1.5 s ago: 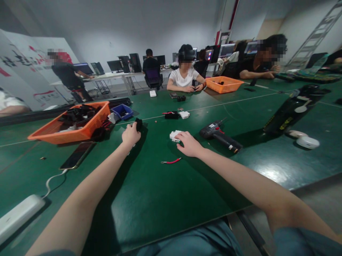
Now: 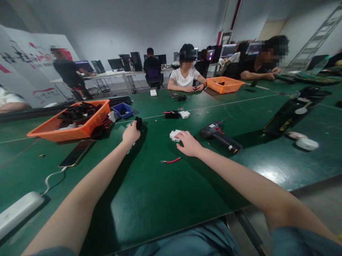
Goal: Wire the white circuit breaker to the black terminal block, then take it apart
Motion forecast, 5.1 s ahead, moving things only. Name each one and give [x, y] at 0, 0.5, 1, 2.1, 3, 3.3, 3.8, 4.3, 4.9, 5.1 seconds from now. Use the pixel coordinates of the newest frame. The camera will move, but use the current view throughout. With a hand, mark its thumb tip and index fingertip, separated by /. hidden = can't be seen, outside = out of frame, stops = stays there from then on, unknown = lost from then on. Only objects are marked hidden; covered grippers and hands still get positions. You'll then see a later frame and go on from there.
white circuit breaker: [175, 135] [175, 138] [183, 151] stops
black terminal block: [138, 124] [135, 123] [133, 122] [130, 123] [135, 125] [134, 126] [134, 125] [134, 125] stops
left hand: [138, 130]/[137, 121] [136, 131]/[136, 121] [136, 132]/[136, 122] [134, 131]/[132, 120] [137, 130]/[131, 121] stops
right hand: [178, 144]/[174, 138] [176, 145]/[173, 138] [172, 141]/[174, 144] [163, 133]/[163, 133] [169, 157]/[171, 158] [170, 156]/[170, 157] [169, 155]/[169, 156] [168, 155]/[169, 156] [167, 152]/[166, 154] [167, 132]/[167, 133]

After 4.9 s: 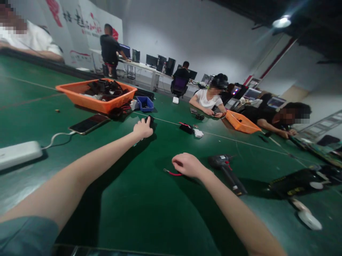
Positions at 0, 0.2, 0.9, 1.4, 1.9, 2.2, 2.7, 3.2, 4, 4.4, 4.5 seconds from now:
black terminal block: [186, 129] [186, 129] [186, 129] [186, 129] [186, 129] [186, 129] [185, 128] [184, 136] [191, 149] [201, 160] [202, 160]
short red wire: [185, 125] [185, 125] [184, 124] [177, 148] [176, 163] [176, 167] stops
left hand: [151, 128]/[149, 117] [151, 127]/[149, 117] [152, 127]/[153, 118] [154, 129]/[155, 119] [154, 128]/[154, 124] [156, 128]/[156, 125] [158, 129]/[157, 128] [158, 130]/[160, 127] [157, 132]/[161, 131] [160, 132]/[160, 132] [160, 132]/[160, 132]
right hand: [175, 164]/[174, 165] [182, 144]/[181, 145] [188, 126]/[187, 127] [182, 150]/[182, 151] [176, 161]/[181, 164] [186, 136]/[188, 137] [187, 130]/[190, 126] [185, 138]/[187, 133] [194, 153]/[195, 145] [204, 164]/[206, 157] [205, 164]/[207, 157]

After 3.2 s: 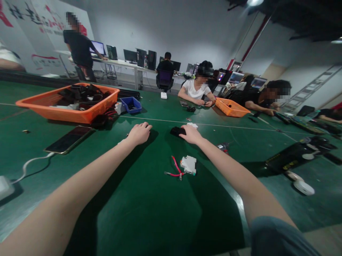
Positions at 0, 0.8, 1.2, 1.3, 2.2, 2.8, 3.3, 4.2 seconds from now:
black terminal block: [178, 132] [189, 145] [201, 154] stops
black terminal block: hidden hidden hidden hidden [150, 134] [140, 137] stops
left hand: [150, 131]/[152, 127] [149, 133]/[154, 132] [153, 134]/[153, 133] [154, 134]/[153, 133] [155, 136]/[150, 134] [152, 129]/[147, 134] [145, 131]/[143, 134] [131, 155]/[137, 145]
right hand: [180, 135]/[181, 129] [193, 149]/[192, 141] [204, 158]/[205, 151] stops

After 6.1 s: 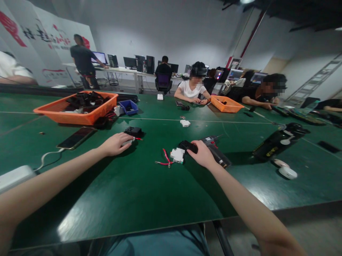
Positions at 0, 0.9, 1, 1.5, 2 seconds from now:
black terminal block: [134, 132] [147, 130] [151, 129] [169, 123] [175, 122]
short red wire: [139, 139] [150, 133] [153, 132] [170, 125] hidden
left hand: [131, 145]/[136, 139] [147, 137]/[149, 127] [151, 135]/[152, 125] [171, 127]/[170, 120] [179, 123]/[176, 118]

